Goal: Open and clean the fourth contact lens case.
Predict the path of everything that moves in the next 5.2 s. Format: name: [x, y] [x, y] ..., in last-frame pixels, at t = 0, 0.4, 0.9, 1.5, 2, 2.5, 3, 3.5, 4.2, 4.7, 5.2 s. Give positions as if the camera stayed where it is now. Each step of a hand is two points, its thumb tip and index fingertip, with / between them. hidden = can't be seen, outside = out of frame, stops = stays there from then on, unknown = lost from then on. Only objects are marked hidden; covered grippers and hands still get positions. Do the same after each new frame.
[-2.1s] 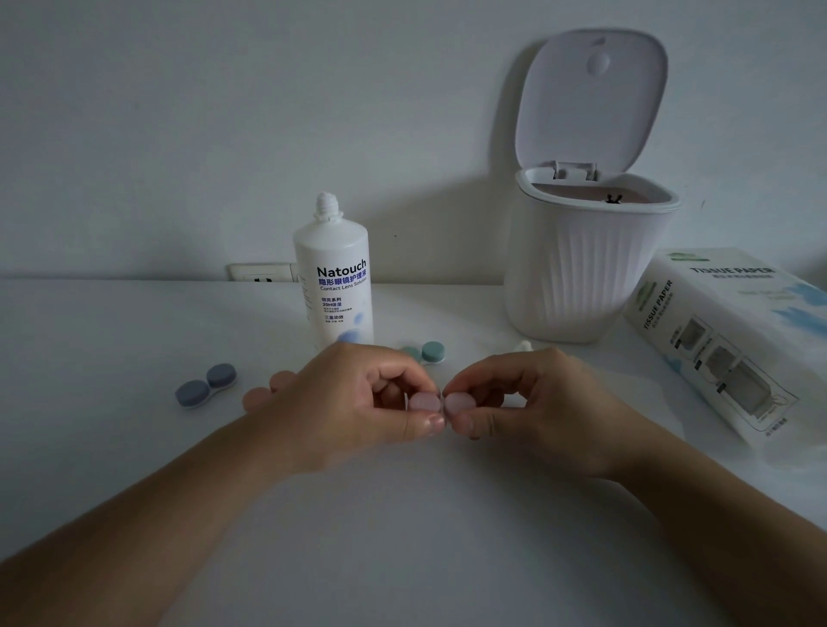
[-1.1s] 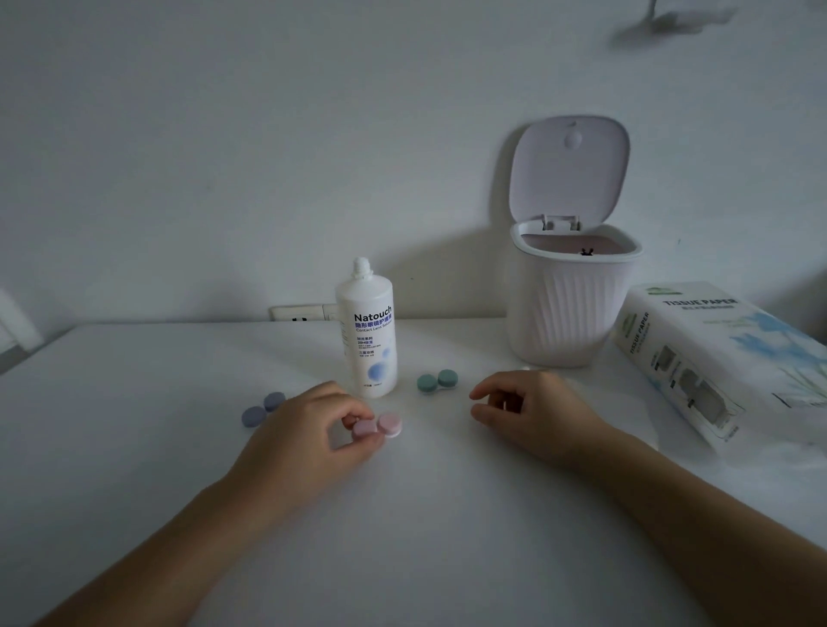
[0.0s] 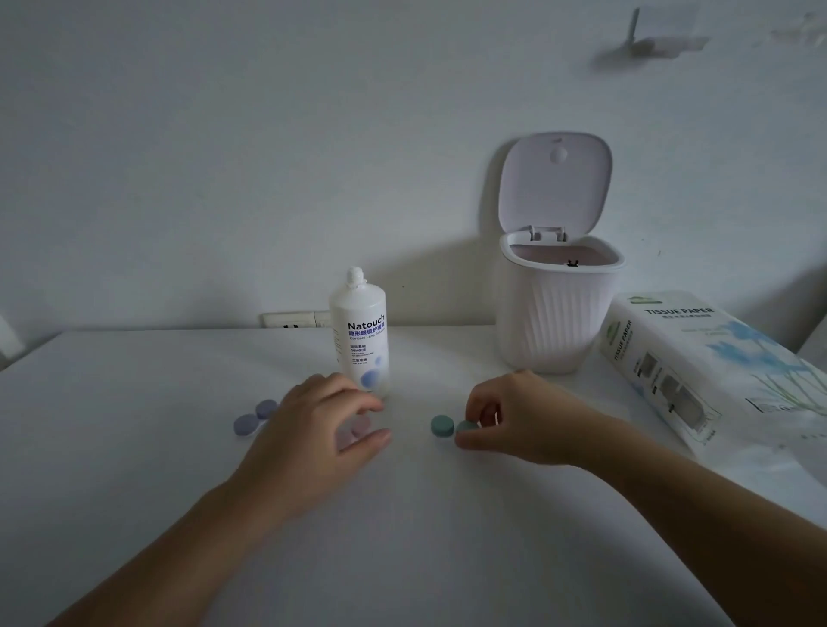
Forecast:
white contact lens case base: [455, 432] [464, 439] [460, 446] stops
green lens case cap: [468, 428] [476, 435] [473, 441] [469, 443] [473, 445] [471, 446] [471, 445] [471, 443] [481, 414] stops
green lens case cap: [442, 425] [450, 434] [447, 443] stops
left hand: [389, 430]/[380, 410] [468, 446]/[459, 414] [464, 459]/[453, 434] [460, 456]/[454, 435] [460, 462]/[457, 440] [459, 462]/[456, 439] [457, 463]/[457, 440] [458, 461]/[455, 441] [456, 462]/[453, 440] [457, 461]/[455, 438] [457, 461]/[457, 434]
right hand: [453, 434]/[470, 426] [464, 444]/[475, 433] [461, 455]/[468, 435] [468, 454]/[457, 434] [467, 455]/[452, 423] [462, 455]/[463, 435] [472, 459]/[455, 434] [465, 457]/[458, 440] [479, 421]/[470, 396] [479, 420]/[468, 399] [469, 455]/[466, 439]

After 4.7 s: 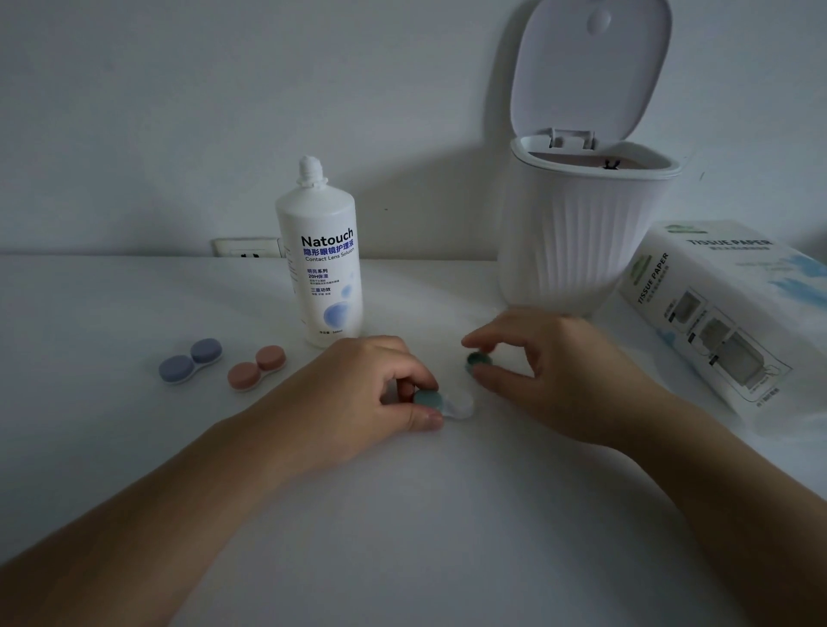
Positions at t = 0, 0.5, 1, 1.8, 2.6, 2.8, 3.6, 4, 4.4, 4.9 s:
green lens case cap: [428, 399] [428, 399] [427, 401] [428, 402] [429, 403] [428, 400] [428, 400] [429, 402] [429, 389] [404, 363]
left hand: [442, 419]/[441, 390] [442, 419]/[444, 386] [444, 415]/[437, 393] [422, 418]/[445, 381] [421, 421]/[453, 374] [449, 421]/[445, 374] [433, 419]/[431, 395] [424, 419]/[451, 385] [461, 407]/[458, 378] [418, 381]/[405, 360]
right hand: [473, 369]/[460, 343] [459, 413]/[455, 392] [457, 412]/[460, 396] [457, 415]/[457, 399] stops

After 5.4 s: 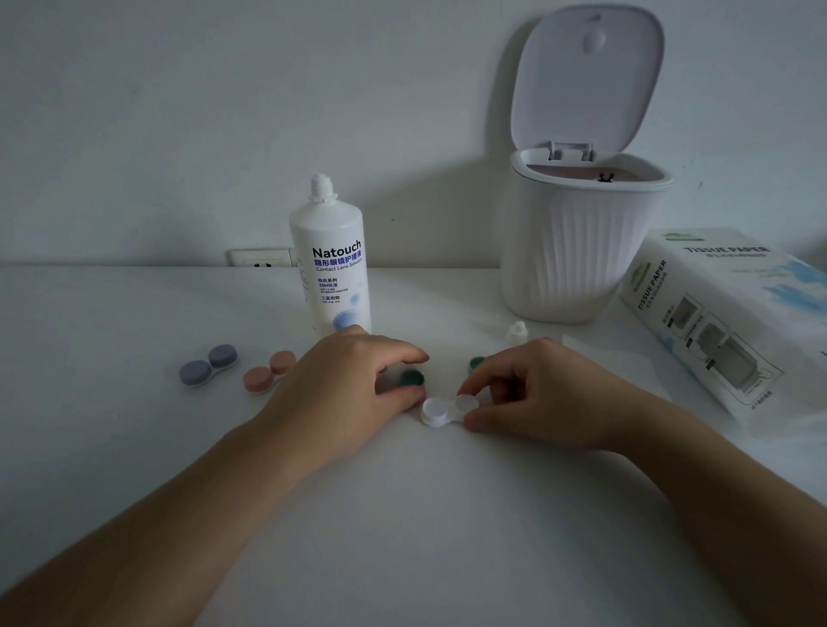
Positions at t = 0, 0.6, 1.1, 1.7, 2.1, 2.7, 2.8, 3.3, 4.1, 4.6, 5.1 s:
white contact lens case base: [450, 410] [453, 400] [451, 394] [448, 388] [448, 379] [476, 290] [489, 250] [540, 130] [571, 150] [588, 138] [579, 146]
folded white tissue: [618, 368] [618, 368] [618, 368] [597, 394] [595, 382] [621, 377] [624, 377] [620, 379] [616, 382] stops
left hand: [429, 390]/[434, 358] [446, 421]/[446, 395] [442, 409]/[439, 390] [439, 401]/[436, 388] [441, 394]/[439, 383] [470, 296]/[467, 290] [485, 257]/[477, 258] [534, 138]/[524, 129] [565, 127]/[559, 149] [547, 121]/[566, 139] [564, 112]/[558, 142]
right hand: [466, 418]/[461, 402] [470, 410]/[465, 394] [471, 401]/[463, 376] [580, 391]/[574, 367] [594, 366]/[594, 373] [610, 351]/[608, 361] [612, 350]/[610, 360] [607, 357]/[609, 369] [599, 360]/[600, 370] stops

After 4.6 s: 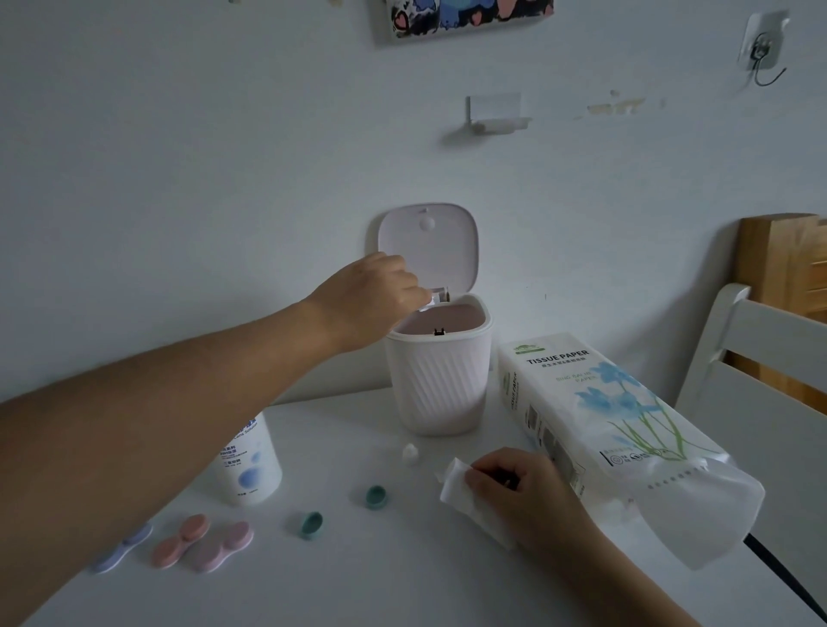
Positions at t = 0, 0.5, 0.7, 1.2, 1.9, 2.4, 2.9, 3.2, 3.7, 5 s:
white contact lens case base: [425, 301] [421, 306] [418, 311] [412, 307] [338, 419] [337, 471] [312, 468] [316, 466] [324, 481] [335, 488]
folded white tissue: [472, 500] [472, 501] [472, 502] [472, 504] [471, 485] [352, 427] [317, 487] [315, 497] [323, 511] [326, 477]
left hand: [392, 294]/[410, 303] [403, 287]/[407, 303] [405, 292]/[407, 307] [397, 295]/[404, 312] [332, 434]/[331, 424] [327, 490]/[329, 464] [316, 478]/[319, 460] [317, 477]/[324, 456] [333, 495]/[327, 475] [344, 495]/[326, 485]
right hand: [469, 476]/[467, 484] [468, 476]/[468, 484] [469, 477]/[467, 485] [467, 477]/[467, 485] [479, 460]/[474, 465] [380, 396]/[369, 404] [339, 450]/[324, 475] [335, 464]/[337, 494] [334, 472]/[335, 508] [342, 458]/[350, 472]

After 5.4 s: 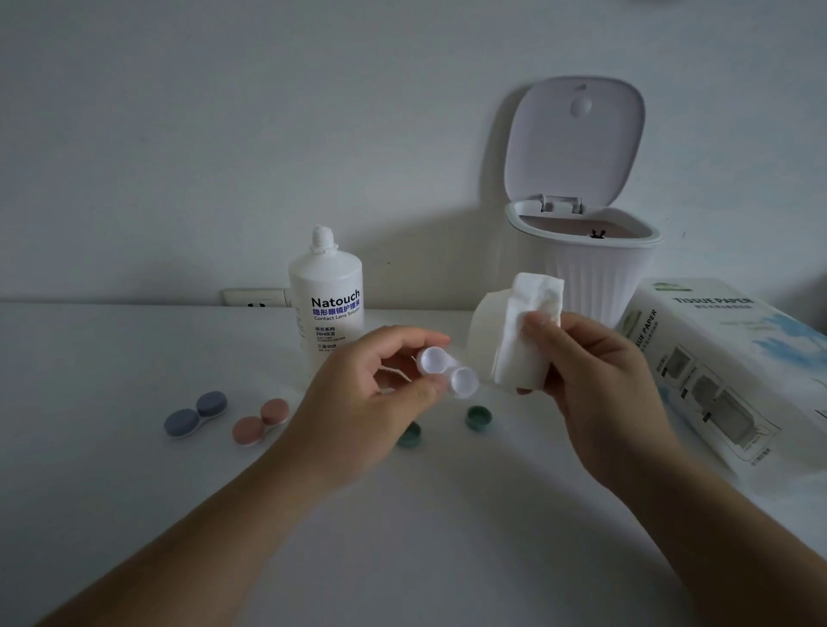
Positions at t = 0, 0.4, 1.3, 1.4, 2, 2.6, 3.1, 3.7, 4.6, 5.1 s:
white contact lens case base: [447, 371] [447, 385] [436, 408] [440, 398] [446, 392] [441, 399] [437, 402] [448, 388] [445, 373] [442, 372]
folded white tissue: [516, 334] [489, 366] [484, 407] [487, 400] [483, 411] [487, 428] [482, 443] [488, 389] [607, 423] [715, 446]
left hand: [447, 379]/[453, 346] [444, 391]/[460, 336] [452, 426]/[460, 412] [453, 417]/[464, 396] [456, 404]/[462, 399] [454, 416]/[451, 398] [452, 414]/[457, 396] [459, 406]/[458, 376] [444, 390]/[441, 370] [446, 391]/[447, 362]
right hand: [529, 318]/[510, 341] [494, 351]/[472, 360] [468, 387]/[458, 403] [474, 377]/[458, 393] [467, 376]/[453, 400] [463, 394]/[476, 429] [456, 412]/[467, 444] [489, 362]/[471, 387] [616, 383]/[598, 386] [474, 395]/[457, 350]

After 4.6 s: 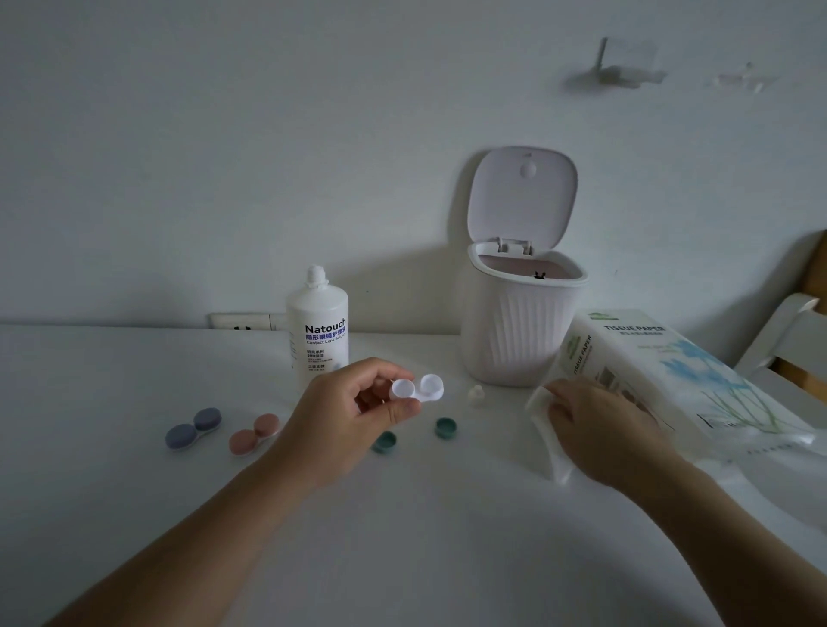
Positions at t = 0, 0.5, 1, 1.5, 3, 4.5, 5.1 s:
white contact lens case base: [417, 389] [416, 388] [426, 396] [441, 384] [438, 389] [435, 391] [432, 393]
folded white tissue: [549, 429] [626, 443] stops
Natouch lens solution bottle: [319, 336] [319, 336] [319, 336] [319, 336] [350, 359] stops
left hand: [417, 403]/[415, 386] [419, 403]/[420, 380] [424, 401]/[421, 369] [347, 329]/[275, 255] [343, 402]/[340, 330] [348, 395]/[350, 326] [334, 392]/[355, 333]
right hand: [556, 396]/[543, 399] [441, 406]/[427, 370] [441, 404]/[428, 391] [447, 392]/[448, 390] [451, 402]/[439, 383] [449, 406]/[440, 386] [449, 412]/[436, 384]

